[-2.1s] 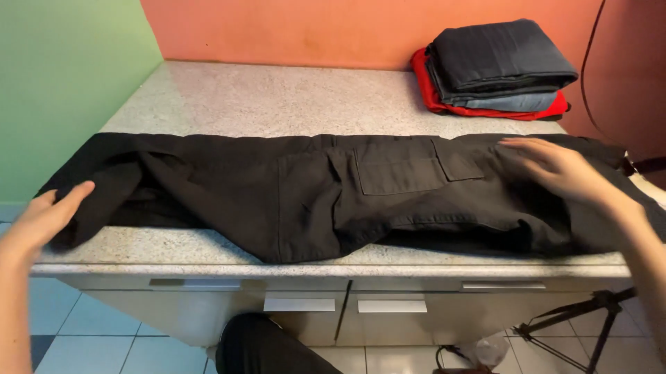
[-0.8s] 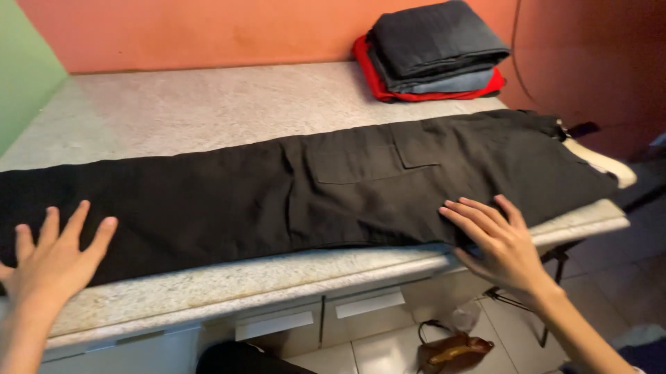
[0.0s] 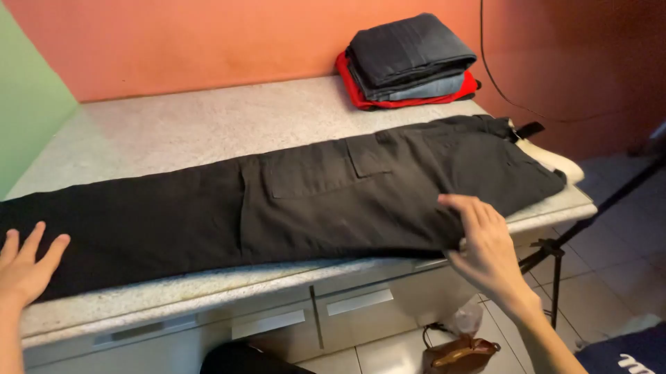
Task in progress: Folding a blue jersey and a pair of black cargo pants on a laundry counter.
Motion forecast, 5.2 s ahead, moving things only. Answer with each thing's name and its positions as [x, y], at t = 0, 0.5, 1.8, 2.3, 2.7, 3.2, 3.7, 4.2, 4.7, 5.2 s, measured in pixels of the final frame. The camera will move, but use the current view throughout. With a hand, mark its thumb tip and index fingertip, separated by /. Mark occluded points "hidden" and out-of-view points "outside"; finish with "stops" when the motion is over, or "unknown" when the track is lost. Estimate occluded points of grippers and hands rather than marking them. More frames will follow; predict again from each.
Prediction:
black cargo pants: [286, 203] [295, 204] [290, 195] [286, 202] [282, 204] [295, 192] [283, 197] [231, 209] [194, 217] [196, 214]
left hand: [68, 237]/[36, 223] [283, 210]/[260, 174] [343, 237]/[340, 202] [365, 270]/[365, 232] [349, 223]/[357, 203] [410, 209]/[402, 174] [424, 222]/[404, 181] [427, 228]/[386, 186] [398, 241]/[383, 236] [270, 220]/[265, 194]
right hand: [454, 251]/[434, 205] [416, 204]/[404, 176] [424, 183]/[411, 169] [441, 250]/[432, 220] [451, 197]/[447, 177] [417, 184]/[412, 165] [533, 170]/[574, 160] [279, 115]/[262, 106] [232, 262]/[196, 242] [352, 171]/[345, 153]

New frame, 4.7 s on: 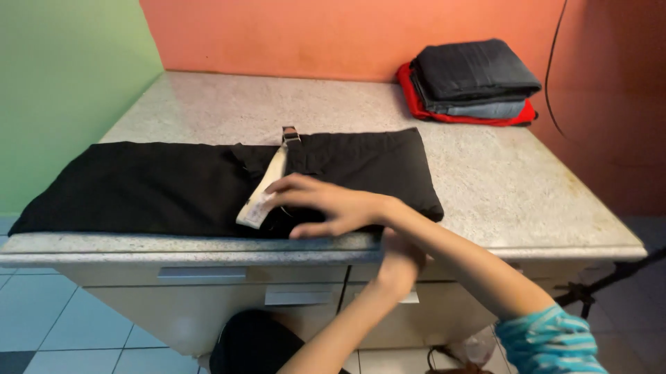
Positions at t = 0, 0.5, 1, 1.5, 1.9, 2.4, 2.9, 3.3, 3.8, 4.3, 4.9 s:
black cargo pants: [260, 187] [257, 186] [258, 189] [258, 189] [261, 190] [375, 188] [305, 188] [307, 194] [311, 190] [317, 183] [325, 188]
left hand: [435, 250]/[419, 243] [324, 204]/[322, 181] [324, 205]/[319, 185] [326, 204]/[320, 184] [336, 231]/[316, 196] [445, 249]/[421, 200] [422, 233]/[425, 247] [441, 259]/[436, 262] [346, 246]/[349, 255] [263, 194]/[258, 184] [327, 188]/[325, 165]
right hand: [295, 229]/[268, 205] [403, 176]/[397, 158] [325, 169]/[321, 151] [326, 196]/[322, 171] [403, 191]/[433, 182] [568, 118]/[561, 109] [266, 160]/[270, 126] [304, 258]/[287, 182] [346, 198]/[325, 149] [325, 226]/[310, 184] [465, 198]/[455, 199]

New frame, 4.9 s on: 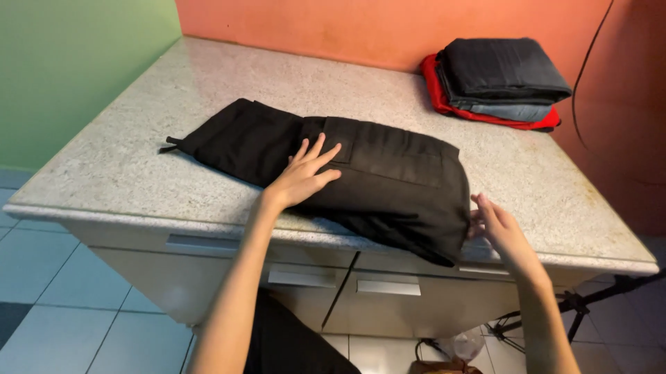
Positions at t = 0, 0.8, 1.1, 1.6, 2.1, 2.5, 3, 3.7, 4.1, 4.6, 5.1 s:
black cargo pants: [338, 171] [333, 169] [325, 165] [331, 169] [332, 164] [332, 165] [334, 176] [331, 169] [335, 172] [346, 179] [356, 175]
left hand: [342, 172]/[341, 148] [364, 202]/[374, 191] [345, 214]/[359, 202] [340, 184]/[295, 174] [336, 192]/[326, 166] [335, 195]/[319, 170] [344, 127]/[318, 107] [306, 167]/[300, 147] [336, 205]/[303, 183] [347, 243]/[375, 171] [369, 233]/[389, 194]
right hand: [483, 197]/[470, 197] [317, 130]/[310, 108] [362, 156]/[351, 144] [383, 201]/[387, 167] [369, 187]/[354, 160] [311, 156]/[296, 133] [331, 111]/[325, 100] [335, 178]/[324, 156] [398, 185]/[407, 158] [406, 249]/[419, 203] [435, 238]/[438, 203]

